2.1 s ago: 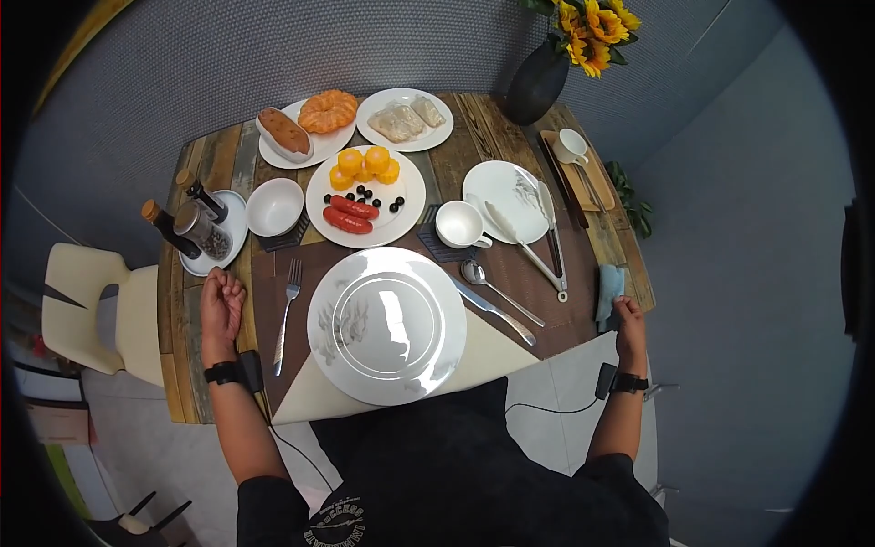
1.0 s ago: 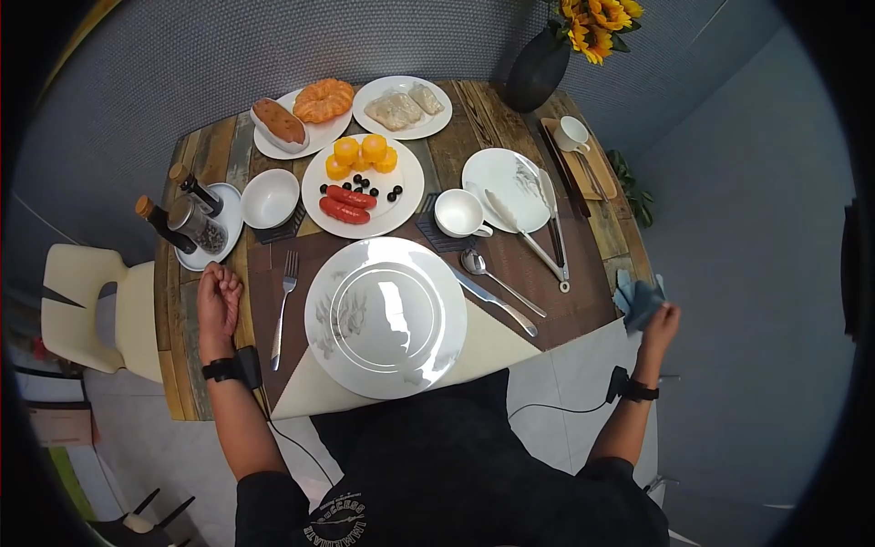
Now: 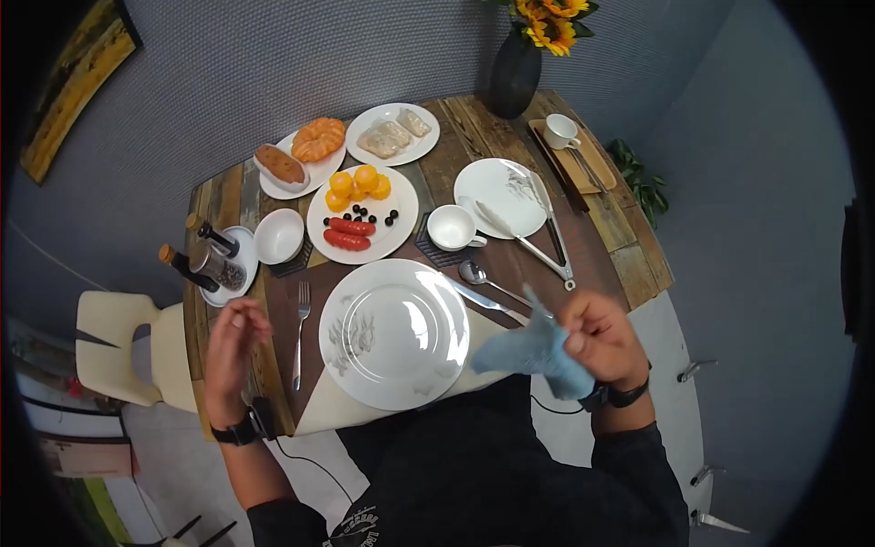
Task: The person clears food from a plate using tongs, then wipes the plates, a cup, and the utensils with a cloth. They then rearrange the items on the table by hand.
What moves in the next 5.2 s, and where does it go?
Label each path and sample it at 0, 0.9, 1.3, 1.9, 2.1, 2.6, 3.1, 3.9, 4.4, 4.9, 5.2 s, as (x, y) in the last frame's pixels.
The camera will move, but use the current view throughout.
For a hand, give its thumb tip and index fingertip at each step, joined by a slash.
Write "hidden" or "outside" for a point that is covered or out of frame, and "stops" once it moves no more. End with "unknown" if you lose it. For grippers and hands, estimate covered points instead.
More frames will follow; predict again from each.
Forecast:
light blue cloth: (539, 351) (394, 406) (295, 403) (306, 409) (305, 408) (304, 404) (285, 401) (279, 362) (294, 370) (290, 372) (301, 374)
bunch of dark wooden chopsticks: (559, 171) (559, 171) (559, 171) (559, 171) (559, 171) (560, 169) (503, 276) (358, 385) (358, 385) (358, 387) (368, 389)
left hand: (239, 314)/(257, 303) (422, 431)/(439, 393) (251, 394)/(273, 376) (260, 397)/(279, 380) (258, 396)/(276, 378) (258, 393)/(281, 376) (240, 392)/(268, 379) (266, 350)/(296, 344) (263, 355)/(296, 343) (261, 357)/(285, 350) (268, 361)/(298, 355)
right hand: (568, 341)/(563, 335) (442, 333)/(436, 312) (557, 260)/(575, 239) (592, 219)/(601, 211) (588, 198)/(590, 201) (585, 195)/(584, 206) (522, 303)/(511, 294) (407, 403)/(419, 413) (408, 403)/(424, 413) (410, 401)/(424, 412) (418, 401)/(426, 411)

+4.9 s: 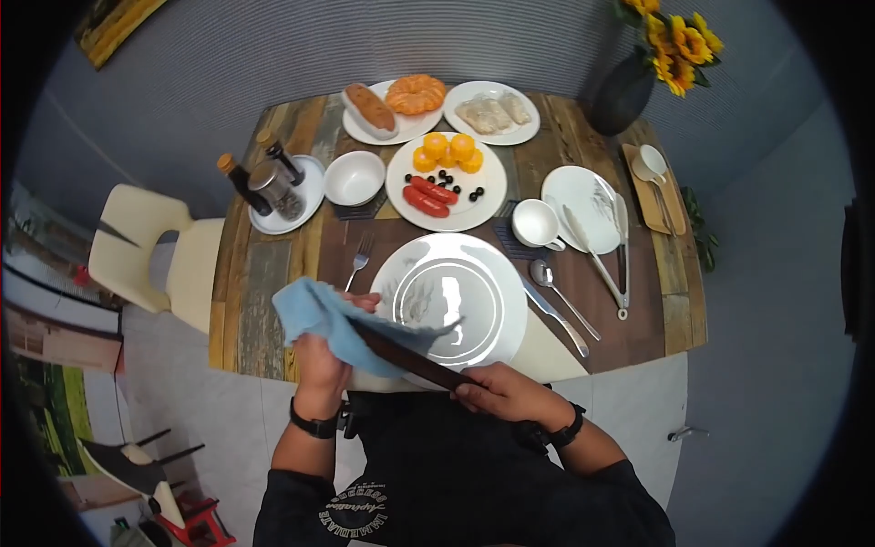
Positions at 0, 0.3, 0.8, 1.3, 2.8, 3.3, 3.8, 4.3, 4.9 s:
light blue cloth: (342, 324) (354, 330) (363, 335) (360, 328) (372, 354) (423, 373) (438, 375) (408, 353) (353, 332)
bunch of dark wooden chopsticks: (407, 358) (421, 362) (411, 358) (413, 354) (404, 360) (391, 346) (401, 330) (401, 334) (431, 359)
left hand: (314, 300)/(343, 300) (322, 307)/(356, 308) (339, 311)/(377, 309) (334, 307)/(372, 301) (348, 334)/(387, 327) (448, 370)/(451, 353) (468, 382)/(479, 368) (437, 353)/(443, 344) (302, 310)/(330, 304)
right hand: (459, 386)/(465, 400) (465, 389)/(466, 399) (462, 391)/(462, 403) (469, 386)/(465, 391) (467, 400)/(462, 402) (465, 390)/(462, 391) (462, 393)/(462, 394) (466, 389)/(467, 395) (502, 392)/(502, 395)

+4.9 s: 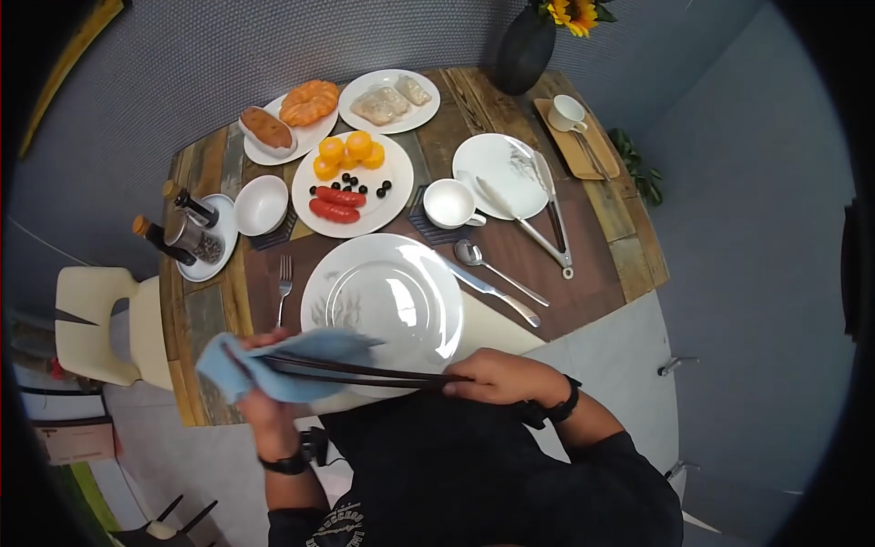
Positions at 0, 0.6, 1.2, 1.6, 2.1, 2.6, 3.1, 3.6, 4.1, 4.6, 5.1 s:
light blue cloth: (280, 365) (278, 381) (283, 395) (301, 360) (327, 351) (321, 399) (302, 421) (306, 415) (304, 416) (321, 391) (306, 393)
bunch of dark wooden chopsticks: (364, 373) (580, 154) (564, 153) stops
silver table knife: (595, 156) (595, 156) (595, 156) (595, 156) (595, 156) (595, 156) (595, 156) (600, 161) (635, 166) (324, 334) (327, 366)
left hand: (227, 356)/(252, 343) (194, 383)/(230, 348) (239, 401)/(254, 362) (257, 359)/(285, 302) (340, 376)/(301, 300) (332, 381)/(332, 378) (339, 388)/(314, 404) (339, 376)/(328, 399) (325, 386)/(322, 402) (375, 354)/(367, 334) (323, 364)/(299, 350)
right hand: (447, 389)/(452, 390) (597, 194)/(601, 204) (583, 186)/(594, 184) (591, 191)/(600, 177) (385, 375)/(390, 363) (464, 304)/(459, 273) (609, 170)/(612, 181) (619, 176)/(613, 183) (642, 182)/(638, 193) (407, 382)/(400, 379) (393, 392)/(389, 391)

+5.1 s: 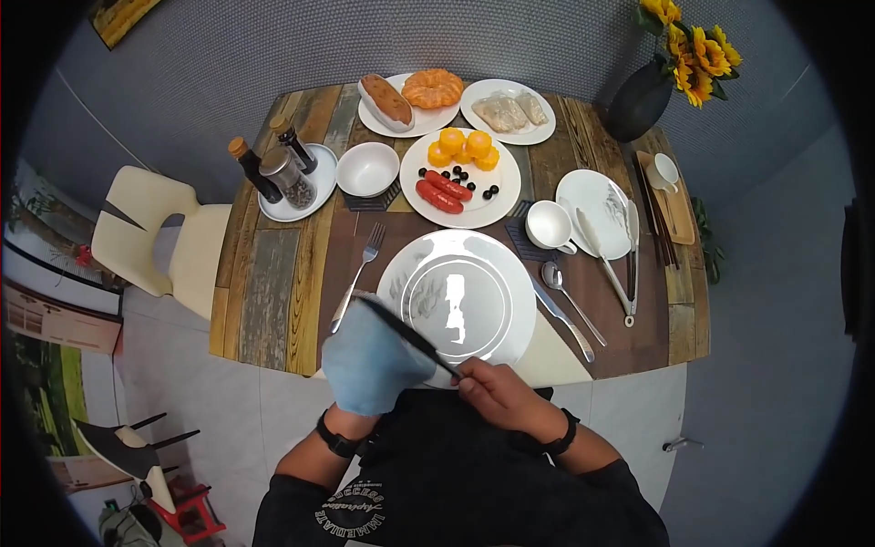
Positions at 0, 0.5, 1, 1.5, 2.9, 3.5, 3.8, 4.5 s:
light blue cloth: (372, 360) (397, 384) (308, 333) (394, 372) (406, 373) (423, 393) (427, 391) (440, 390)
silver table knife: (413, 339) (397, 356) (416, 357) (402, 343) (433, 325) (520, 335) (522, 341) (623, 293)
left hand: (399, 337)/(379, 317) (420, 371)/(414, 354) (297, 302)/(303, 298) (398, 352)/(385, 335) (438, 350)/(431, 338) (459, 383)/(455, 374) (461, 384)/(458, 376) (475, 385)/(473, 377)
right hand: (461, 383)/(454, 381) (451, 393)/(449, 389) (472, 386)/(465, 386) (452, 383)/(448, 378) (474, 364)/(473, 353) (493, 357)/(483, 352) (491, 359)/(483, 356) (574, 320)/(550, 327)

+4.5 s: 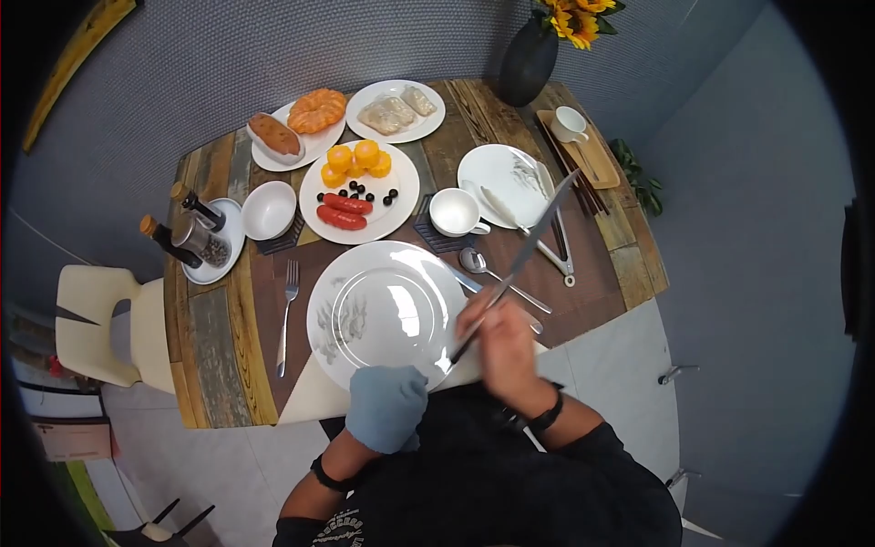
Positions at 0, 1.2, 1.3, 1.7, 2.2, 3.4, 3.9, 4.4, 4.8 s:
light blue cloth: (387, 406) (331, 402) (331, 401) (332, 404) (328, 414) (267, 377) (294, 396) (286, 403) (321, 391)
silver table knife: (517, 268) (590, 146) (581, 140) (596, 169) stops
silver fork: (588, 161) hidden hidden hidden (600, 134) (352, 373) (369, 346) (341, 367) (341, 404)
left hand: (419, 392)/(415, 385) (329, 371)/(340, 356) (330, 374)/(339, 357) (335, 376)/(345, 360) (343, 385)/(349, 367) (288, 344)/(278, 336) (270, 387)/(272, 363) (265, 404)/(267, 369) (331, 393)/(303, 378)
right hand: (486, 305)/(466, 318) (603, 163)/(607, 159) (593, 159)/(596, 155) (586, 163)/(593, 163) (598, 154)/(602, 157) (391, 401)/(393, 402) (390, 382)/(391, 388) (382, 390)/(387, 392) (360, 414)/(368, 416)

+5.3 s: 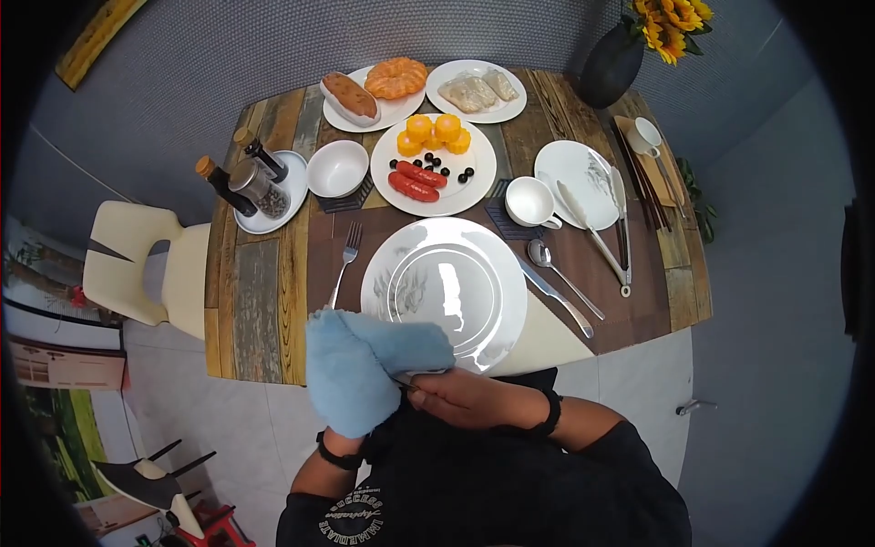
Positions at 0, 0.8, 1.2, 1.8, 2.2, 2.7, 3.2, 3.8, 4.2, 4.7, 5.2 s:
light blue cloth: (362, 364) (359, 357) (316, 363) (356, 359) (339, 362) (380, 373) (401, 400) (364, 397) (378, 403) (390, 393) (374, 402)
silver fork: (405, 386) (377, 347) (397, 373) (368, 344) (358, 351) (375, 325) (492, 332) (679, 206) (662, 175) (660, 173) hidden
left hand: (369, 357)/(340, 311) (404, 346)/(357, 298) (345, 351)/(323, 332) (375, 343)/(359, 324) (384, 354)/(367, 321) (383, 350)/(385, 347) (432, 383)/(427, 377) (357, 350)/(387, 366) (380, 355)/(397, 367) (407, 350)/(408, 350) (398, 360)/(389, 349)
right hand: (414, 396)/(422, 402) (421, 379)/(423, 386) (428, 391)/(436, 397) (425, 381)/(426, 388) (426, 385)/(427, 389) (444, 366)/(449, 361) (480, 341)/(477, 351) (682, 216)/(679, 220) (664, 184)/(666, 185) (665, 174)/(667, 174) (654, 146)/(647, 151)

